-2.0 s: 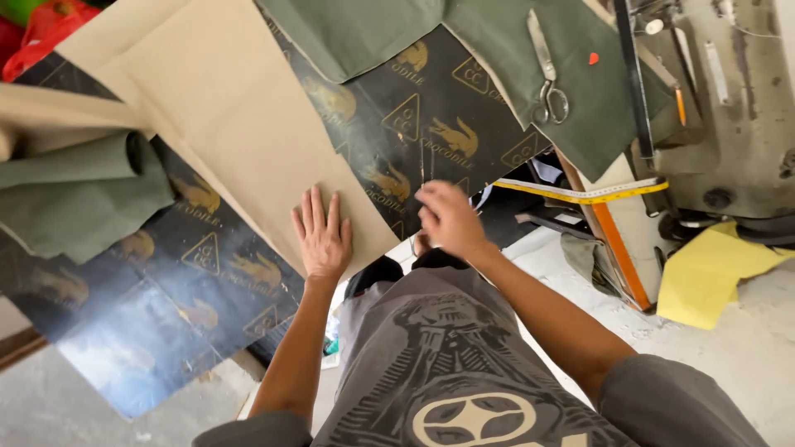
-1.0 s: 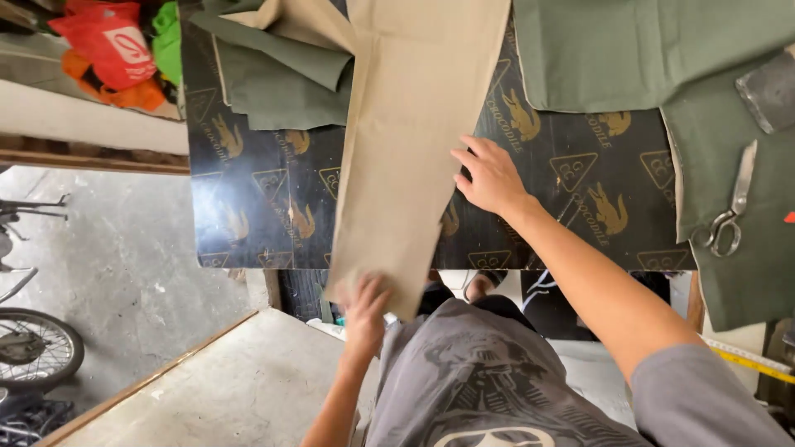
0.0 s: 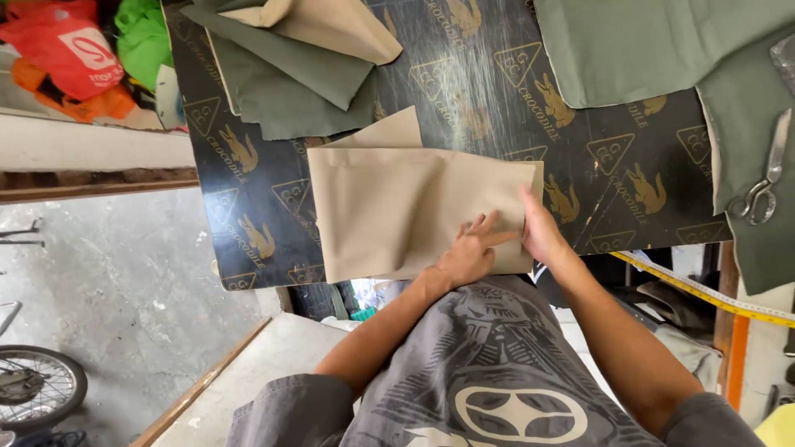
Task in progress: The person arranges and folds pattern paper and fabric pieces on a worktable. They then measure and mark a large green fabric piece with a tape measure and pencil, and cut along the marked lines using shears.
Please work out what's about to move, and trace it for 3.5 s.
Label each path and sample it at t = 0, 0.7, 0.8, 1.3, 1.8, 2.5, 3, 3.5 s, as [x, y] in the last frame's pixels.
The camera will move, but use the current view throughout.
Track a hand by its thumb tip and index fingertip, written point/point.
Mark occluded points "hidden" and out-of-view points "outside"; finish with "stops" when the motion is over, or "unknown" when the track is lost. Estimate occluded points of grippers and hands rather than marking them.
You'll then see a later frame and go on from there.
large beige trouser-shaped fabric piece: [416, 209] [449, 210] [473, 207] [490, 193] [492, 188] [471, 120] [444, 150] [438, 161]
left hand: [491, 253]/[519, 236] [392, 206]/[383, 203] [470, 216]/[460, 206] [484, 210]/[458, 183] [448, 174]/[437, 165] [352, 157]/[394, 145] [404, 156]/[399, 163] [362, 160]/[380, 166]
right hand: [519, 176]/[500, 189] [542, 218]/[557, 203] [550, 212]/[559, 203] [534, 218]/[548, 217] [499, 209]/[523, 200] [409, 202]/[412, 167] [468, 111]/[468, 121] [472, 142]/[477, 144]

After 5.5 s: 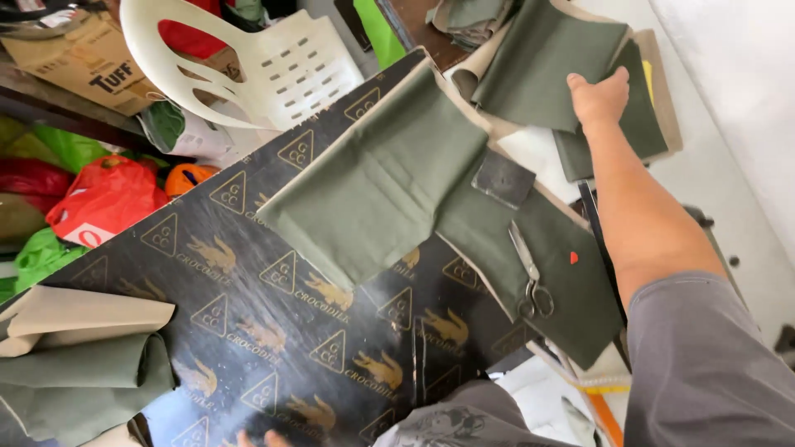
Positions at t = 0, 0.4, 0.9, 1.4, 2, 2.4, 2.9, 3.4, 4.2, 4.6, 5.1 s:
small folded green fabric piece: [547, 68] [531, 75] [408, 269] [172, 441] outside outside stops
smaller beige trouser-shaped fabric piece: [584, 12] [469, 81] [314, 213] [305, 330] [297, 342] [295, 332] [301, 325] [304, 325] [303, 323] [312, 279] [330, 282]
left hand: [284, 406]/[262, 404] [350, 310]/[336, 291] [315, 368]/[326, 347] outside outside [278, 437]/[221, 416] [255, 415]/[244, 422] [231, 425]/[230, 421] [255, 394]/[255, 404] [358, 311]/[347, 296] [318, 323]/[311, 314]
right hand: [573, 77]/[619, 73] [566, 61]/[566, 49] [413, 333]/[410, 286] [369, 382]/[385, 351] [318, 388]/[333, 347] [335, 334]/[346, 312] [349, 405]/[329, 350] [354, 271]/[360, 263] [341, 268]/[337, 240] [337, 292]/[328, 269] [347, 284]/[344, 247]

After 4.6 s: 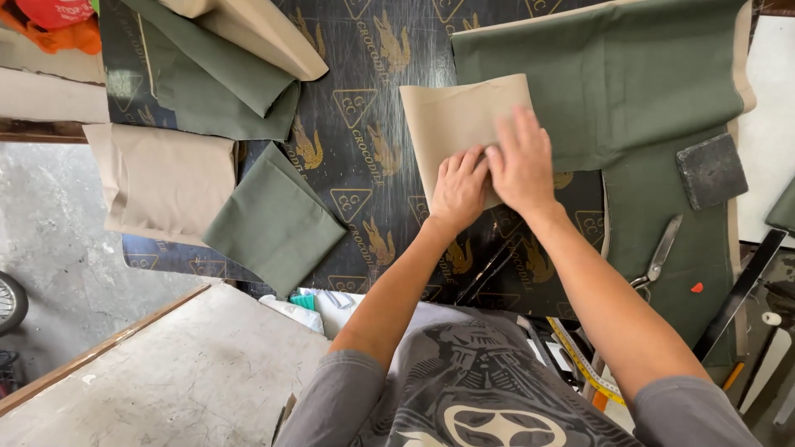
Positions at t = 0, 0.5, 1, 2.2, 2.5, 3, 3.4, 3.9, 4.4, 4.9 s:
small folded green fabric piece: [273, 220] [273, 220] [273, 220] [282, 219] [267, 210] [211, 203] [410, 223] [313, 249] [144, 188] [159, 157]
smaller beige trouser-shaped fabric piece: [466, 124] [480, 139] [296, 189] [155, 200] stops
folded green trouser-shaped fabric piece: [221, 81] [221, 81] [221, 81] [226, 73] [372, 193] [418, 212] [445, 153] [313, 203] [89, 188] [114, 167]
long green fabric piece: hidden hidden hidden [165, 65] [165, 65] [165, 65] [165, 65] [165, 65] [165, 65] [242, 79]
long beige fabric piece: [267, 31] [267, 31] [267, 31] [267, 31] [267, 31] [267, 31] [267, 31] [267, 31] [267, 31] [312, 46]
left hand: [485, 182]/[488, 161] [458, 163]/[446, 154] [240, 215]/[249, 196] [249, 251]/[250, 255] [239, 242]/[231, 258] [213, 240]/[210, 232] [392, 300]/[400, 263] [309, 213]/[306, 191] [129, 236]/[143, 231] [142, 192]/[146, 193]
right hand: [492, 149]/[500, 122] [498, 150]/[526, 113] [302, 195]/[307, 160] [255, 86]/[255, 64] [401, 224]/[410, 217] [452, 244]/[458, 236] [479, 228]/[463, 225] [310, 262]/[320, 246] [84, 47]/[64, 1] [321, 83]/[338, 60]

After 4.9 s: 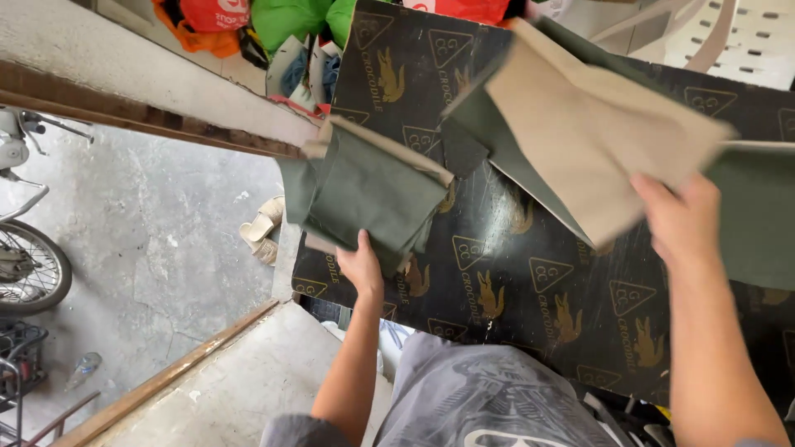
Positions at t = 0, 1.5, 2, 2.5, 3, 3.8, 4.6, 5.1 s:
large beige trouser-shaped fabric piece: [397, 149] [429, 46] [442, 56] stops
small folded green fabric piece: [370, 196] [400, 96] [393, 102] stops
smaller beige trouser-shaped fabric piece: [320, 242] [363, 149] [370, 161] [370, 161] [370, 161] [370, 161] hidden hidden
folded green trouser-shaped fabric piece: [304, 192] [328, 70] [319, 66] stops
long green fabric piece: [509, 149] [554, 287] [553, 299] [530, 289] [608, 299] [416, 233] [475, 256] [564, 304]
long beige fabric piece: [602, 137] [643, 329] [634, 326] [607, 304] [549, 201] outside outside outside
left hand: [360, 231]/[350, 229] [516, 113]/[503, 91] [539, 171]/[543, 156] [537, 244]/[524, 252] [447, 233]/[439, 209] [295, 226]/[297, 233] [539, 329]/[537, 299] [670, 353]/[664, 344]
right hand: [632, 179]/[645, 159] [676, 382]/[706, 403] [685, 394]/[730, 399] [681, 320]/[684, 311] outside/[791, 351] outside [654, 275]/[656, 283] [787, 336]/outside

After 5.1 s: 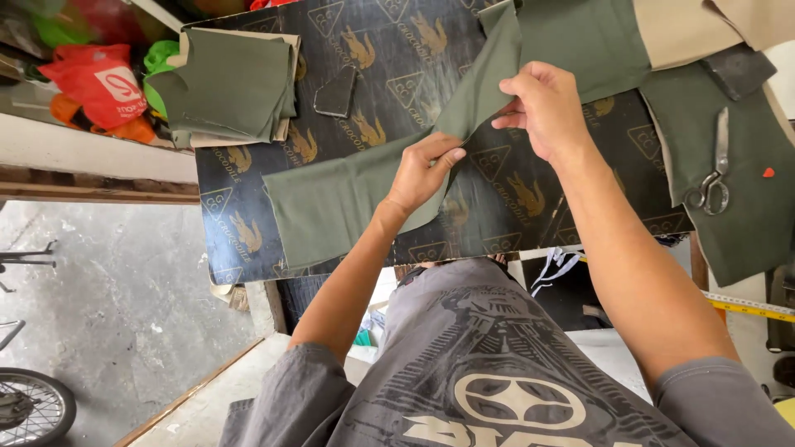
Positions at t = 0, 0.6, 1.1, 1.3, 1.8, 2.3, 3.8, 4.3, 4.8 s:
long green fabric piece: [397, 168] [485, 188] [546, 126] [553, 131] [518, 112] [450, 74] [421, 104] [445, 164] [440, 179]
left hand: [462, 151]/[464, 150] [541, 174]/[541, 177] [499, 125]/[502, 127] [394, 93]/[390, 72] [404, 23]/[414, 36] unknown
right hand: [502, 79]/[523, 99] [594, 110]/[616, 123] [628, 109]/[612, 127] [712, 60]/[697, 31] [515, 142]/[531, 99] [666, 31]/[666, 48] [614, 68]/[624, 55] [584, 223]/[584, 214] [575, 218]/[590, 225]

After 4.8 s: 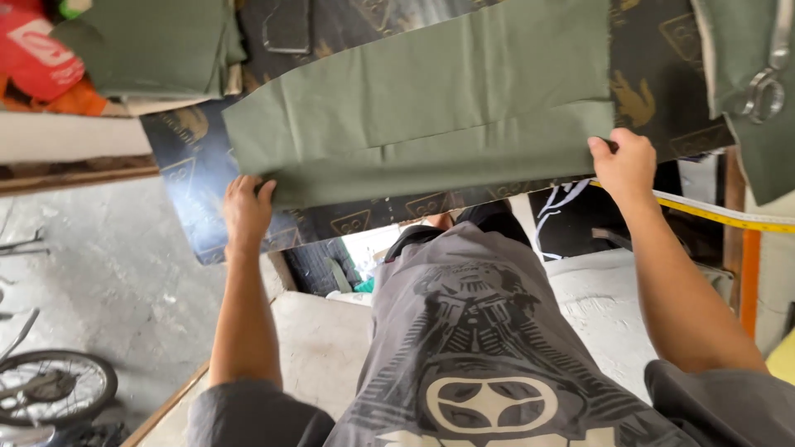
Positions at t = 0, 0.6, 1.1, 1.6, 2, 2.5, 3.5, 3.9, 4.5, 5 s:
long green fabric piece: [429, 112] [414, 115] [413, 106] [422, 107] [418, 106] [407, 93] [480, 95] stops
yellow and white tape measure: [720, 216] [720, 216] [720, 216] [720, 216] [720, 216] [720, 216] [791, 225] outside [616, 217] [412, 240]
left hand: [272, 185]/[261, 188] [272, 192]/[264, 200] [407, 173]/[399, 146] [345, 183]/[324, 160] [280, 199]/[250, 193] [368, 170]/[353, 144] [585, 184]/[600, 157] [712, 210]/[718, 199] [442, 133]/[419, 107] [291, 254]/[282, 238]
right hand: [590, 140]/[608, 146] [603, 104]/[614, 106] [439, 169]/[438, 145] [610, 130]/[639, 105] [616, 113]/[620, 119] [458, 182]/[462, 147] outside outside [644, 261]/[636, 262] outside

